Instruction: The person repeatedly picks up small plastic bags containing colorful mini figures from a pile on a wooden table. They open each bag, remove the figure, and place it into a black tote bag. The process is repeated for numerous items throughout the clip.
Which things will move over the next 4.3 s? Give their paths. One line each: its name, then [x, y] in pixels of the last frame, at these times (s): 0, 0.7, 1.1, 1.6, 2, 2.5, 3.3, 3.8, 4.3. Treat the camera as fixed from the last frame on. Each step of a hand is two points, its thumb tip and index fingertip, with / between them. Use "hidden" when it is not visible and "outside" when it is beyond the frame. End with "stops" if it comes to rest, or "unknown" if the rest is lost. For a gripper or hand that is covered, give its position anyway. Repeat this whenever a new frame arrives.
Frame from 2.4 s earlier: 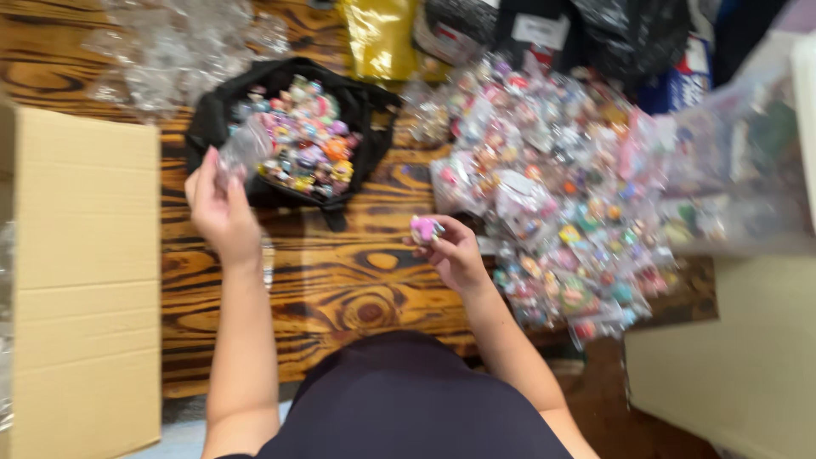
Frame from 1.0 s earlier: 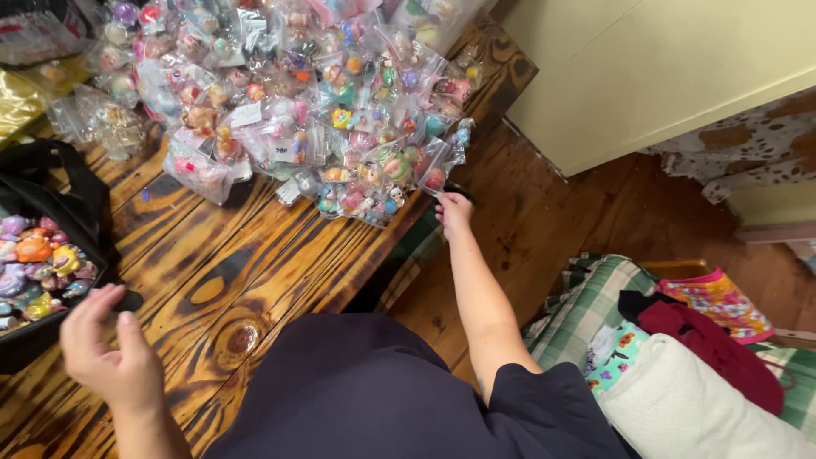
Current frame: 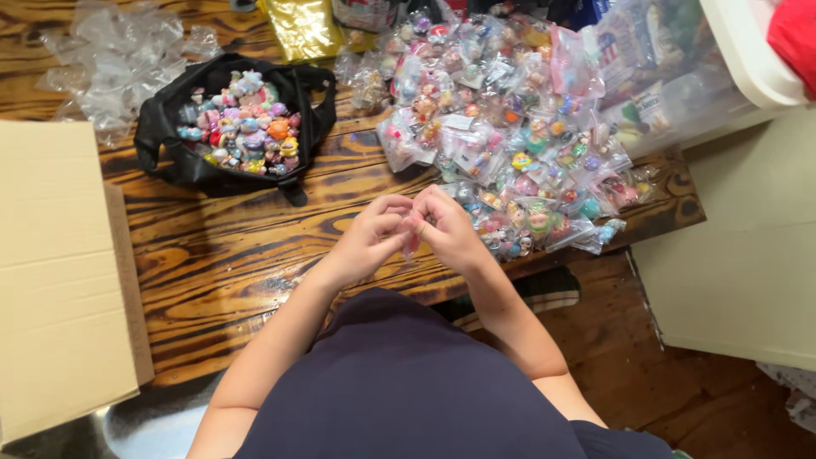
red round mini figure: [409, 227] [401, 220] [393, 199] [401, 213] [410, 196] [422, 180] [248, 87] stops
small clear zip bag: [409, 233] [402, 219] [399, 199] [402, 212] [387, 196] [241, 144] hidden hidden hidden
left hand: [406, 237]/[409, 233] [388, 216]/[386, 224] [399, 217]/[388, 205] [386, 216]/[386, 206] [359, 188]/[354, 187] [225, 180]/[214, 163] [220, 110]/[189, 76] [288, 198]/[291, 183] [377, 207]/[378, 204]
right hand: [409, 219]/[414, 224] [415, 218]/[426, 220] [406, 217]/[405, 195] [419, 228]/[407, 200] [431, 220]/[429, 193] [451, 198]/[429, 182] [308, 141]/[311, 131] [574, 264]/[574, 266] [588, 250]/[585, 254]

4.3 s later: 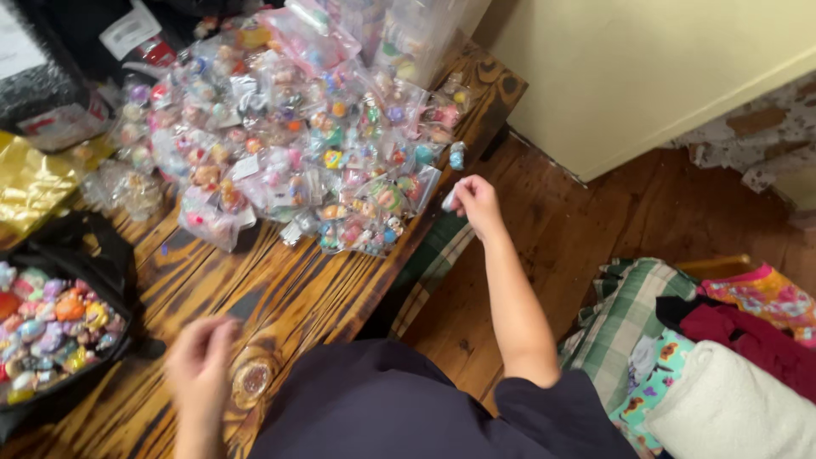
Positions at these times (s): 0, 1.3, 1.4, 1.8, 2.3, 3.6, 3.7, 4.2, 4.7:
lavender mini figure: [450, 201] [221, 340] [215, 329] [233, 323] [227, 340] hidden hidden hidden hidden
small clear plastic bag: [453, 198] [234, 325] [232, 322] [242, 315] [219, 337] hidden hidden hidden hidden
clear wrapper with white label: hidden hidden hidden hidden hidden hidden hidden [477, 161] [455, 150]
left hand: [229, 324]/[230, 318] [251, 340]/[233, 344] [229, 347]/[188, 348] [221, 336]/[211, 328] [211, 335]/[180, 330] outside outside [111, 358]/[84, 341] [232, 308]/[222, 295]
right hand: [457, 186]/[457, 191] [266, 319]/[243, 316] [259, 321]/[238, 315] [253, 324]/[240, 309] [246, 346]/[226, 334] [133, 279]/[118, 278] [216, 264]/[204, 263] [484, 167]/[499, 165] [457, 156]/[467, 149]

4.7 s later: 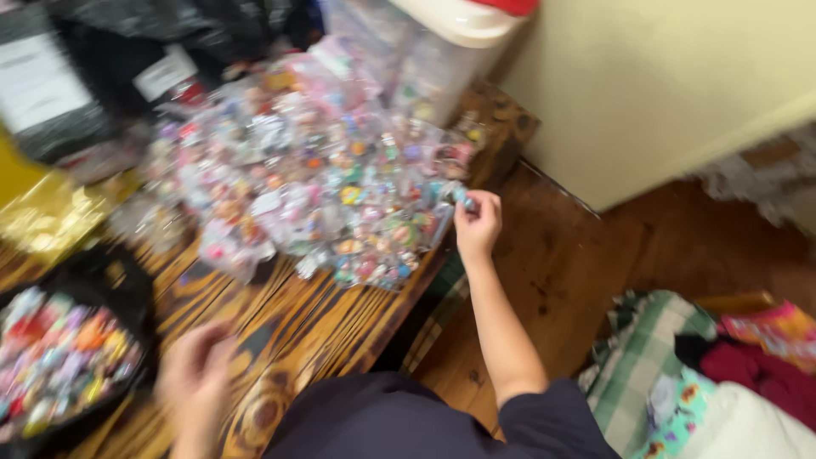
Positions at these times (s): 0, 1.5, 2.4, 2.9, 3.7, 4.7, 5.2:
light blue mini figure: [464, 200] [270, 415] outside [214, 456] hidden hidden hidden
clear wrapper with white label: [456, 196] [237, 402] [203, 442] [204, 428] hidden outside outside
left hand: [231, 339]/[223, 325] [242, 425]/[240, 424] outside outside/[178, 458] outside outside outside
right hand: [459, 201]/[468, 195] [271, 386]/[257, 371] [222, 398]/[196, 375] [236, 377]/[221, 369] outside outside [215, 456]/outside

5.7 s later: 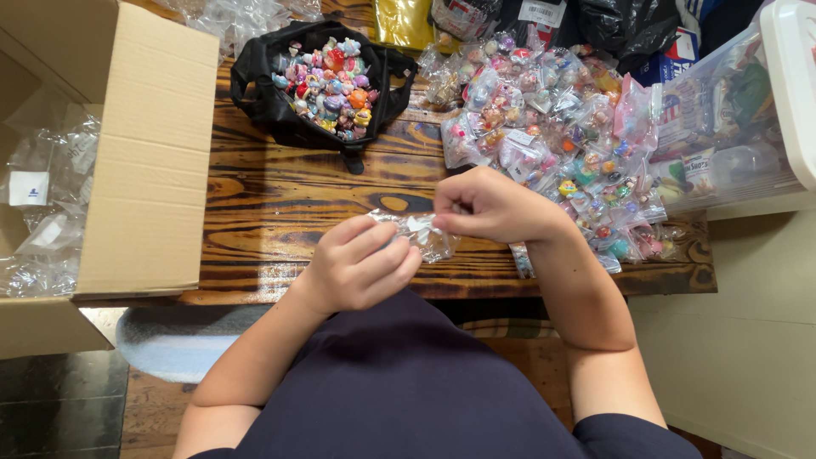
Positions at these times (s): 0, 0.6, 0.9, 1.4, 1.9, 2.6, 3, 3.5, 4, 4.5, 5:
light blue mini figure: hidden [365, 195] [360, 183] [371, 181] [416, 172] [396, 136] [354, 95] hidden hidden hidden hidden
clear wrapper with white label: [418, 233] [402, 196] [402, 172] [398, 176] [399, 165] [78, 134] hidden hidden hidden hidden hidden
yellow mini figure: hidden hidden hidden hidden hidden hidden hidden hidden hidden [463, 212] [457, 258]
left hand: [405, 258]/[412, 253] [385, 186]/[380, 168] [353, 178]/[352, 155] [355, 166]/[359, 129] [384, 156]/[372, 129] [71, 191]/[12, 163] [50, 251]/outside [228, 226]/[228, 203] [387, 218]/[394, 201] [410, 223]/[416, 216] [445, 260]/[454, 248]
right hand: [436, 225]/[452, 225] [450, 210]/[434, 210] [449, 184]/[428, 176] [427, 181]/[421, 167] [427, 192]/[407, 178] [398, 146]/[397, 133] [350, 99]/[360, 92] [494, 243]/[494, 233] [490, 171]/[487, 151] [487, 189]/[488, 179] [463, 262]/[468, 248]

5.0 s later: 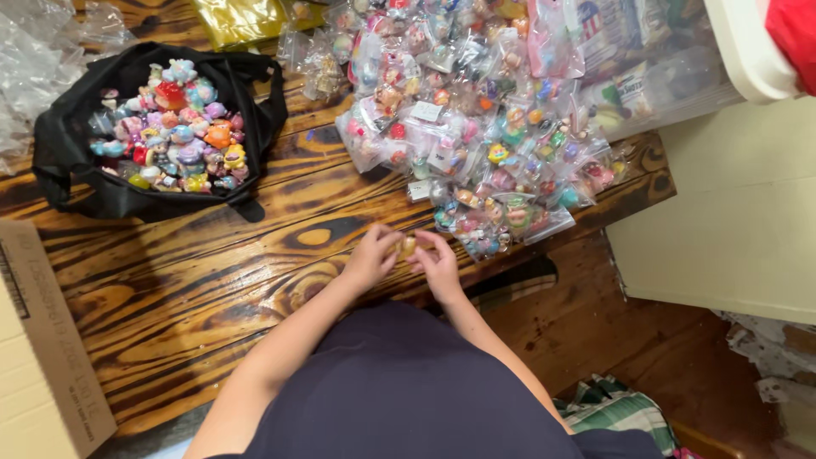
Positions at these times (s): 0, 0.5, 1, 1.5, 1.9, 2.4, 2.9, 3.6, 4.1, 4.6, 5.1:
yellow mini figure: [408, 247] [393, 254] [182, 155] [179, 172] stops
brown and orange mini figure: hidden hidden hidden [385, 212] [378, 246] [397, 284] [341, 277] [296, 323] [266, 231] [243, 168] hidden
tiny clear zip bag: hidden hidden hidden [384, 209] [386, 245] [395, 281] [349, 279] [198, 288] [168, 283] [103, 197] hidden
left hand: [397, 254]/[401, 239] [395, 261]/[387, 235] [189, 158]/[169, 140] [383, 218]/[376, 200] [379, 239]/[366, 226] [395, 284]/[391, 288] [333, 289]/[312, 273] [189, 295]/[154, 282] [164, 312]/[131, 291] [124, 238]/[89, 216] [177, 117]/[114, 73]
right hand: [416, 249]/[417, 232] [410, 246]/[405, 232] [410, 152]/[414, 132] [395, 214]/[400, 205] [409, 248]/[407, 244] [406, 280]/[407, 278] [377, 288]/[354, 287] [287, 326]/[288, 307] [265, 237]/[266, 228] [252, 169]/[244, 168] [451, 173]/[453, 166]

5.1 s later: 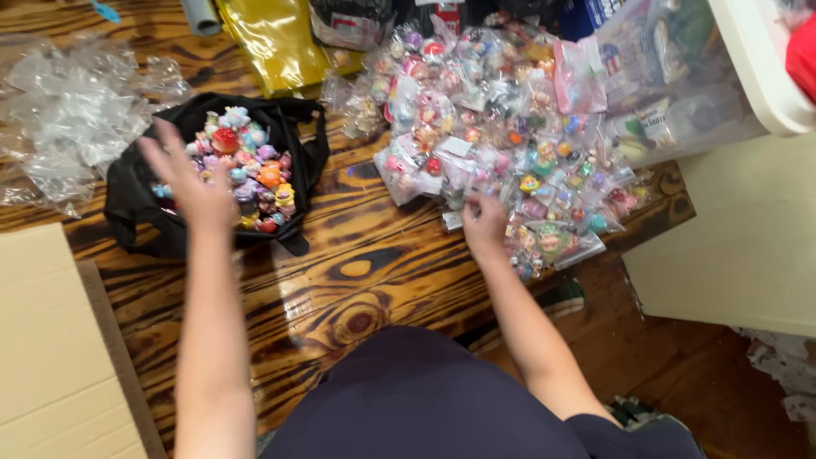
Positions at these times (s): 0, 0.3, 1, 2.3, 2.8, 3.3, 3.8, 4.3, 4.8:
orange-haired mini figure: hidden hidden hidden [369, 292] [392, 267] [378, 286] [388, 280] [426, 277] [307, 195]
clear zip bag with white label: hidden hidden [420, 299] [394, 287] [401, 268] [389, 277] [390, 275] [312, 268] [9, 452]
left hand: [217, 164]/[163, 128] [334, 250]/[326, 226] [421, 298]/[419, 303] [403, 300]/[395, 308] [409, 341]/[369, 317] [356, 285]/[341, 268] [357, 277]/[339, 264] [278, 281]/[260, 273] outside
right hand: [468, 205]/[470, 198] [445, 152]/[452, 145] [428, 301]/[428, 298] [427, 302]/[422, 300] [422, 291]/[406, 262] [396, 300]/[388, 272] [405, 290]/[397, 268] [421, 279]/[432, 267] [302, 191]/[313, 189]

